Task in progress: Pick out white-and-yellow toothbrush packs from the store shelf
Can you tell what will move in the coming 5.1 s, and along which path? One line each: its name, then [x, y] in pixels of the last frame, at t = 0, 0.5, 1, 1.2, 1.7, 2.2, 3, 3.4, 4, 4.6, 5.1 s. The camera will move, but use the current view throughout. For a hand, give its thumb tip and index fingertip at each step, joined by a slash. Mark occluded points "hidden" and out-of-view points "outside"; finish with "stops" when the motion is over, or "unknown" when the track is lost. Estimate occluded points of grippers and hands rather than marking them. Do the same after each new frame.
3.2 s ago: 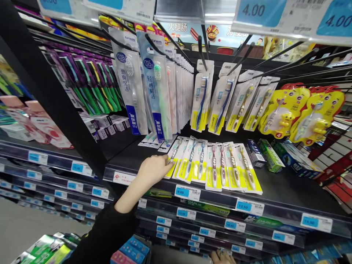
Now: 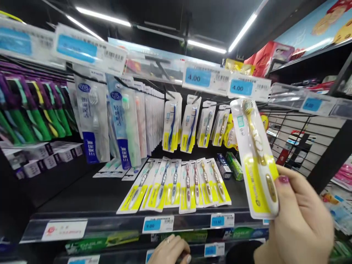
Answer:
white-and-yellow gold toothbrush pack: hidden [244, 151] [256, 155] [259, 149] [247, 138] [223, 180] [218, 179] [181, 197] [175, 209] [172, 196] [171, 170]
white-and-yellow gold toothbrush pack: [206, 181] [206, 181] [206, 181] [206, 181] [206, 181] [206, 181] [206, 181] [206, 181] [209, 181] [194, 204] [186, 218]

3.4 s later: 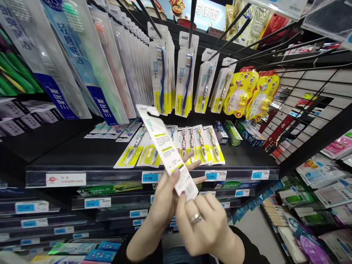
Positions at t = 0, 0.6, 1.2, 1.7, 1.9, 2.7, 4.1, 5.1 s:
white-and-yellow gold toothbrush pack: [168, 153] [165, 163] [161, 153] [156, 125] [164, 121] [152, 122] hidden hidden
white-and-yellow gold toothbrush pack: [202, 144] [202, 145] [185, 162] [176, 172] [177, 171] [172, 169] [192, 181] [172, 181]
white-and-yellow gold toothbrush pack: [214, 144] [214, 144] [214, 144] [214, 144] [214, 144] [202, 158] [207, 174] [190, 171]
left hand: [179, 168]/[182, 151] [166, 167]/[185, 164] [167, 172]/[185, 163] [187, 179]/[193, 173] [190, 180]/[195, 171] [182, 174]/[190, 170] [196, 189]/[200, 178] [182, 178]/[179, 165]
right hand: [184, 207]/[183, 199] [205, 152]/[213, 154] [205, 189]/[204, 184] [210, 178]/[218, 169] [217, 155]/[227, 153] [209, 190]/[216, 179] [214, 194]/[207, 184] [240, 137]/[239, 131]

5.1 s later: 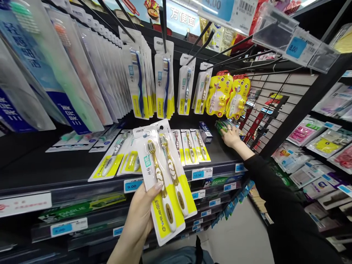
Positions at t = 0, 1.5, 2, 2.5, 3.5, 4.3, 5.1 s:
white-and-yellow gold toothbrush pack: [157, 185] [165, 187] [151, 187] [138, 186] [137, 182] [144, 168] [133, 180]
white-and-yellow gold toothbrush pack: [201, 145] hidden hidden [106, 195] [141, 170] [157, 157] [142, 156]
white-and-yellow gold toothbrush pack: [190, 147] hidden hidden hidden [200, 140] [179, 188] [179, 204]
left hand: [166, 179]/[164, 168] [173, 188]/[173, 174] unknown

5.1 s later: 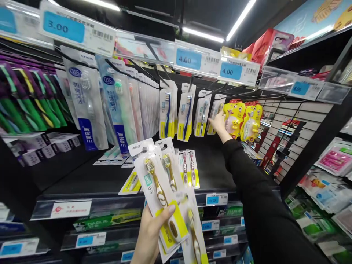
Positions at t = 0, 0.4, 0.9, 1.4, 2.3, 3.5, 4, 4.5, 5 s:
white-and-yellow gold toothbrush pack: [158, 197] [156, 194] [167, 191] [169, 196] [170, 205] [220, 163] [222, 163] [226, 164] [223, 165]
white-and-yellow gold toothbrush pack: [172, 176] [173, 182] [183, 181] [188, 191] [187, 200] hidden hidden hidden hidden
white-and-yellow gold toothbrush pack: [193, 231] outside stops
white-and-yellow gold toothbrush pack: [217, 114] [221, 112] [242, 128] [220, 167] [198, 193] [232, 165] [234, 168] [237, 167] hidden
left hand: [177, 202]/[168, 184] [174, 204]/[169, 186] [183, 203]/[181, 187] [181, 208]/[184, 186] [183, 212]/[182, 192] [220, 162]/[220, 166] [221, 162]/[216, 160] [230, 166]/[229, 165] [225, 168]/[224, 171]
right hand: [209, 119]/[221, 112] [217, 115]/[220, 114] [245, 122]/[240, 123] [221, 182]/[223, 177] [203, 192]/[196, 200] [227, 157]/[229, 160] [230, 163]/[234, 164] [233, 164]/[235, 166] [229, 166]/[232, 168]

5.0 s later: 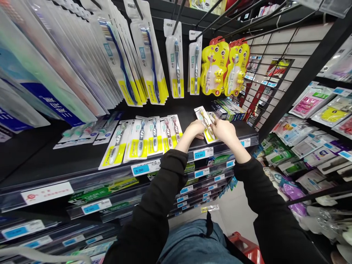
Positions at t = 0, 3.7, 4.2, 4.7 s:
white-and-yellow gold toothbrush pack: [210, 208] [222, 220] [223, 228] [227, 255]
left hand: [207, 128]/[207, 130] [219, 227]/[217, 224] unknown
right hand: [211, 125]/[214, 127] outside [252, 260]/[249, 258] outside

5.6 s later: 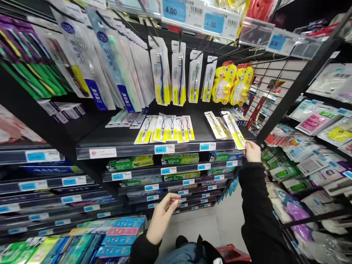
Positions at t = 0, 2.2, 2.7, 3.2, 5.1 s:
white-and-yellow gold toothbrush pack: [234, 129] [223, 126] stops
white-and-yellow blue toothbrush pack: [172, 128] [172, 128] [172, 128] [172, 128] [157, 178]
left hand: [179, 199]/[180, 199] [173, 202]/[175, 204] [165, 195]/[169, 194] [164, 132]/[156, 133] [150, 190]/[157, 185]

